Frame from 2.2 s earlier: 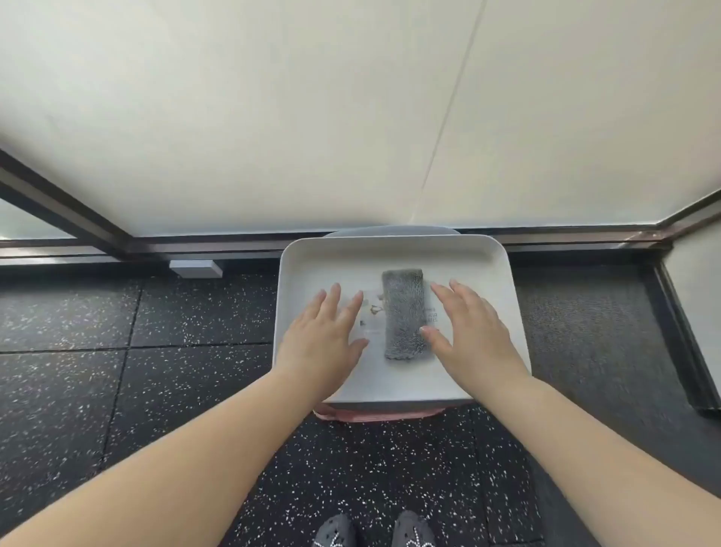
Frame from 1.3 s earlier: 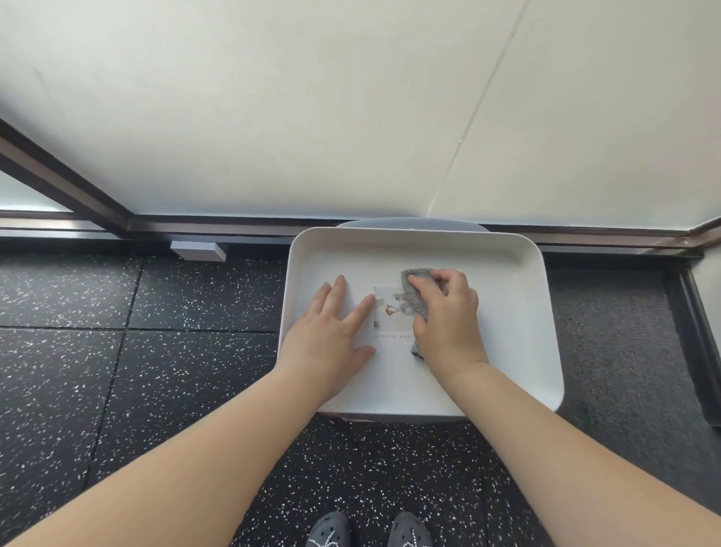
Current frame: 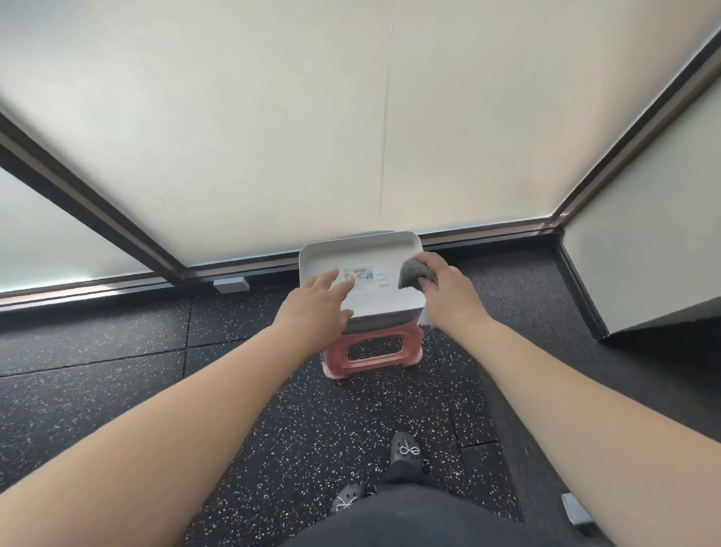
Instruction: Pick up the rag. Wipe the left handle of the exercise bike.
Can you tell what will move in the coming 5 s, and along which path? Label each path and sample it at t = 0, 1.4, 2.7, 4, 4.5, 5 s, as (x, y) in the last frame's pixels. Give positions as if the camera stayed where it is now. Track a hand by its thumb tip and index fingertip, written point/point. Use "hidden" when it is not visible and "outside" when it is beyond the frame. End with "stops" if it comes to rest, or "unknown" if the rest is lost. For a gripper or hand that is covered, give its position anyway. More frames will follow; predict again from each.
left hand: (351, 307)/(352, 275) outside unknown

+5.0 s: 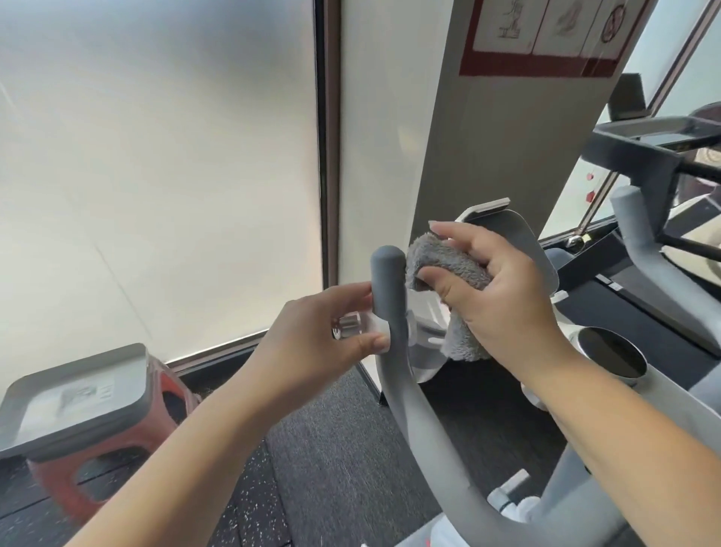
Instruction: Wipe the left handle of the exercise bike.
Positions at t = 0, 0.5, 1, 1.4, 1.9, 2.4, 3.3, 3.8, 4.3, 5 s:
gray rag: (446, 284) (427, 348) (416, 368) (451, 441) (461, 453) (459, 444) outside (644, 500) (652, 502) (649, 513)
left hand: (388, 340)/(386, 286) (389, 344)/(398, 295) (363, 339)/(396, 296) (391, 368)/(390, 291) (383, 394)/(405, 308) (369, 374)/(405, 308) (437, 459)/(457, 426) (438, 457)/(455, 435) (438, 453)/(456, 441) (440, 452)/(460, 443)
right hand: (421, 270)/(426, 228) (401, 354)/(396, 322) (394, 370)/(387, 337) (420, 445)/(407, 409) (434, 463)/(417, 426) (428, 448)/(415, 411) outside (652, 499)/(617, 468) (658, 507)/(633, 471) (644, 519)/(616, 485)

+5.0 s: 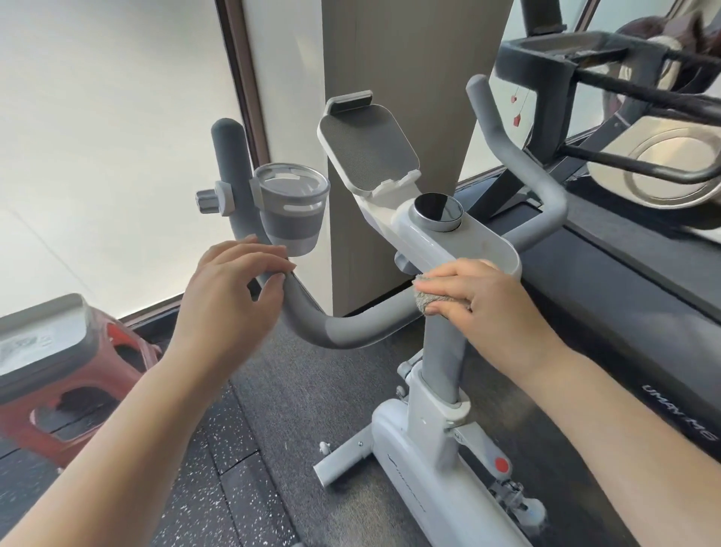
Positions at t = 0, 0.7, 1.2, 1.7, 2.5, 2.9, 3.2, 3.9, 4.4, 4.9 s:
gray rag: (430, 299) (338, 241) (277, 183) (284, 226) (307, 265) (322, 285) (332, 294) (369, 301) (425, 276) (420, 282)
left hand: (275, 275)/(294, 269) (214, 233)/(232, 213) (222, 199)/(223, 171) (219, 196)/(222, 171) (231, 219)/(233, 197) (254, 254)/(261, 227) (263, 250)/(267, 233) (290, 266)/(291, 249) (300, 270)/(297, 258) (297, 271)/(299, 261)
right hand: (428, 305)/(410, 285) (309, 207)/(304, 188) (253, 141)/(247, 130) (260, 203)/(259, 190) (280, 239)/(274, 234) (295, 267)/(289, 262) (309, 287)/(299, 282) (362, 302)/(345, 305) (415, 273)/(400, 275) (411, 278)/(398, 276)

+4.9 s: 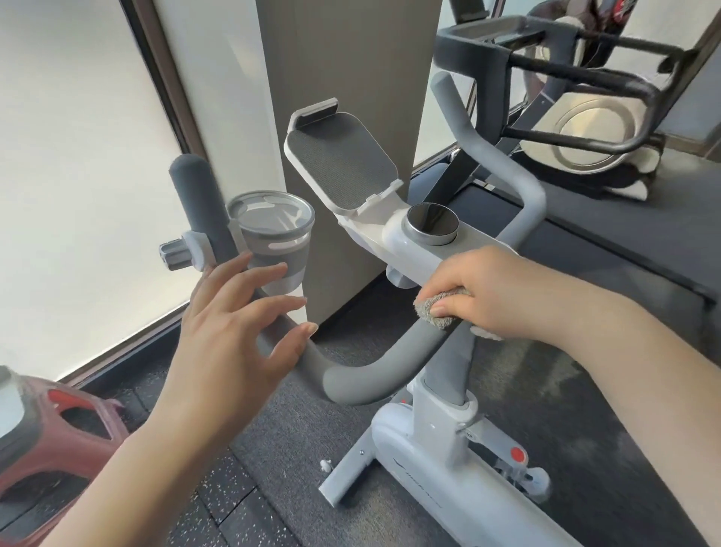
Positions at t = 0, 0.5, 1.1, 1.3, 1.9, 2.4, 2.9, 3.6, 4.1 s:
gray rag: (439, 308) (463, 369) (449, 358) (446, 368) (388, 414) (319, 445) (287, 437) (194, 358) (177, 323)
left hand: (309, 325)/(302, 308) (300, 328)/(303, 324) (302, 317)/(310, 324) (300, 321)/(310, 325) (264, 304)/(275, 299) (240, 284)/(251, 271) (234, 277)/(241, 245) (202, 267)/(220, 232) (188, 249)/(213, 231)
right hand: (428, 305)/(413, 305) (485, 324)/(475, 314) (481, 309)/(485, 307) (475, 315)/(472, 318) (432, 361)/(425, 371) (380, 395)/(372, 409) (354, 398)/(347, 411) (223, 306)/(261, 332) (216, 275)/(231, 294)

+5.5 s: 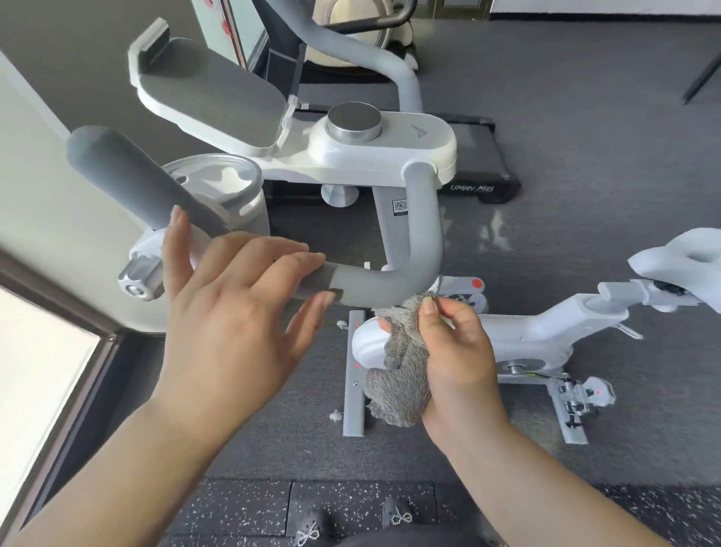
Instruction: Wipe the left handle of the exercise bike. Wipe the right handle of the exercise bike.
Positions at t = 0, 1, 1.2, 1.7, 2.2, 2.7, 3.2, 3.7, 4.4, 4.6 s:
gray rag: (402, 361) (442, 344) (448, 398) outside outside outside outside outside outside outside
left hand: (321, 279)/(306, 261) (359, 336)/(358, 299) (361, 410)/(361, 367) (370, 529)/(377, 476) outside outside outside outside outside outside
right hand: (421, 300)/(421, 303) (459, 282)/(446, 291) (456, 326)/(444, 335) outside/(494, 502) outside outside outside outside outside outside

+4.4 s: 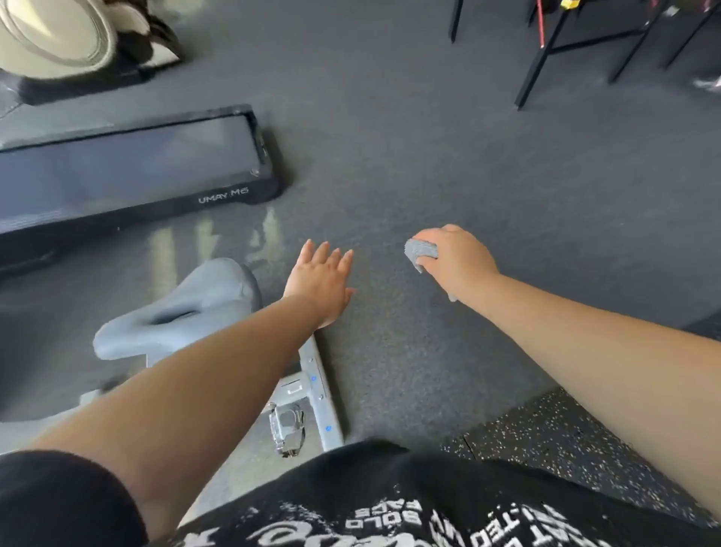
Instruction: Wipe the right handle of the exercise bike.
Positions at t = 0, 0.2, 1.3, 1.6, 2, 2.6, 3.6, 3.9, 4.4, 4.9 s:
gray rag: (420, 250) (416, 210) (299, 137) (252, 130) (177, 124) (96, 143) outside outside outside outside
left hand: (355, 285)/(351, 244) (347, 246)/(341, 211) (221, 142)/(198, 132) (182, 137)/(158, 129) (97, 154)/(63, 154) (7, 180)/outside outside outside outside outside
right hand: (423, 256)/(415, 239) (420, 212)/(412, 201) (285, 129)/(301, 137) (238, 120)/(253, 129) (162, 120)/(178, 124) (79, 146)/(95, 147) outside outside outside outside

